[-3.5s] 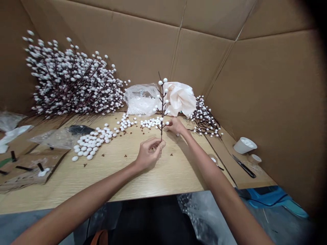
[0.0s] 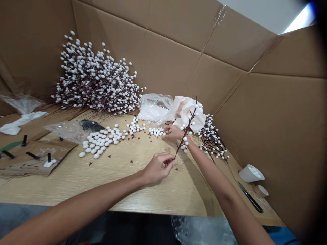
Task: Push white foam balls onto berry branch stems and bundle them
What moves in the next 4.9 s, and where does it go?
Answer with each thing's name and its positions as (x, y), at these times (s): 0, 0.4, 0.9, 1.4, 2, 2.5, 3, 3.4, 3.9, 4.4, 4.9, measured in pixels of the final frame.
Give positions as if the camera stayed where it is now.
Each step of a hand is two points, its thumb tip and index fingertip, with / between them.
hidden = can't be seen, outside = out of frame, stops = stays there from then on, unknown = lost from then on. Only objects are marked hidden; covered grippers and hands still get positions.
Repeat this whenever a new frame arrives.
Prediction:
right hand: (164, 137)/(164, 132) (164, 137)/(164, 131) (169, 140)/(169, 136) (167, 130)/(163, 127) (164, 130)/(161, 127) (167, 128)/(165, 126) (169, 129)/(166, 126) (167, 131)/(162, 128) (163, 136)/(157, 129) (160, 136)/(157, 129) (164, 136)/(160, 129)

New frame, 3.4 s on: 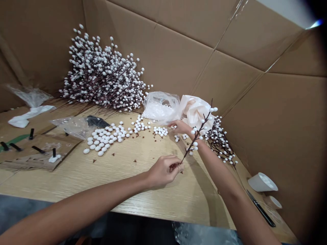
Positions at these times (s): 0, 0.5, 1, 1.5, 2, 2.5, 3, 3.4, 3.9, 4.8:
right hand: (172, 131)/(167, 127) (168, 135)/(162, 128) (165, 136)/(162, 128) (169, 136)/(165, 128) (170, 135)/(168, 127) (164, 132)/(160, 128) (162, 134)/(160, 128) (158, 134)/(158, 131) (157, 134)/(156, 131) (154, 150)/(152, 145)

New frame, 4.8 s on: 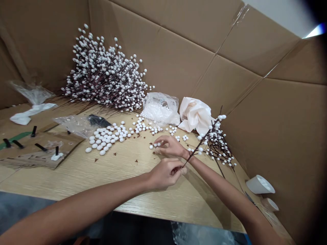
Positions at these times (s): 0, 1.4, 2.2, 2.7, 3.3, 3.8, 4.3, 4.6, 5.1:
right hand: (156, 151)/(154, 145) (159, 132)/(154, 129) (159, 132)/(155, 130) (158, 132)/(156, 129) (158, 131)/(154, 129) (159, 126)/(158, 125) (166, 132)/(161, 126) (163, 128)/(160, 124) (157, 128)/(152, 124)

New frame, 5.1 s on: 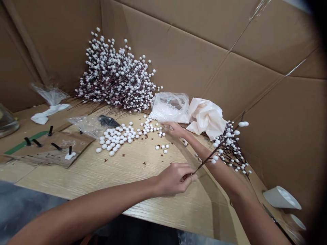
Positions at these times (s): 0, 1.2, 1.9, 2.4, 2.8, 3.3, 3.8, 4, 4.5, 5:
brown branch with white foam berries: (221, 145) (223, 148) (223, 148) (224, 148) (225, 148) stops
right hand: (165, 129)/(160, 124) (162, 138)/(160, 135) (163, 124)/(159, 121) (157, 129)/(153, 127) (156, 133)/(154, 130) (155, 133)/(153, 131) (155, 133)/(153, 131) (156, 132)/(153, 131) (157, 131)/(155, 130) (162, 130)/(159, 127)

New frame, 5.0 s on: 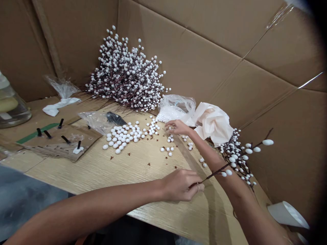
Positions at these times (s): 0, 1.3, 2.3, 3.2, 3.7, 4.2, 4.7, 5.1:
brown branch with white foam berries: (236, 159) (236, 160) (236, 161) (235, 161) (235, 160) (236, 161) (235, 160) (228, 154)
left hand: (202, 188)/(196, 192) (201, 188)/(197, 192) (199, 188)/(195, 191) (199, 188)/(193, 190) (199, 187)/(195, 190) (200, 188)/(196, 192) (199, 188)/(194, 191) (195, 184)/(192, 188)
right hand: (168, 132)/(164, 128) (161, 134)/(159, 132) (155, 126)/(150, 124) (154, 127)/(151, 126) (155, 128)/(151, 127) (158, 130)/(154, 128) (154, 120)/(150, 114) (150, 122)/(148, 121)

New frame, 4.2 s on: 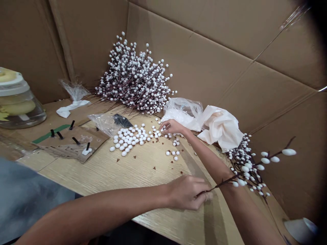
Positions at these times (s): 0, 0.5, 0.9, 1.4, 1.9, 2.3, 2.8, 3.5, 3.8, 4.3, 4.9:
brown branch with white foam berries: (249, 169) (247, 168) (240, 161) (240, 159) (238, 158) (239, 158) (240, 158) (241, 156) (241, 156) (241, 155) (239, 154)
left hand: (208, 197)/(204, 200) (207, 196)/(202, 199) (203, 191)/(199, 196) (204, 190)/(202, 196) (205, 189)/(208, 194) (205, 189)/(208, 195) (206, 189)/(209, 193) (206, 188)/(211, 193) (204, 188)/(210, 192) (204, 189)/(208, 193) (204, 188)/(205, 193)
right hand: (163, 133)/(160, 131) (160, 122)/(156, 116) (156, 124)/(154, 123) (152, 129)/(150, 128) (159, 128)/(156, 125) (165, 138)/(159, 136) (160, 138)/(158, 136) (149, 140)/(145, 135) (152, 139)/(147, 136) (151, 135)/(146, 131) (143, 134)/(138, 130)

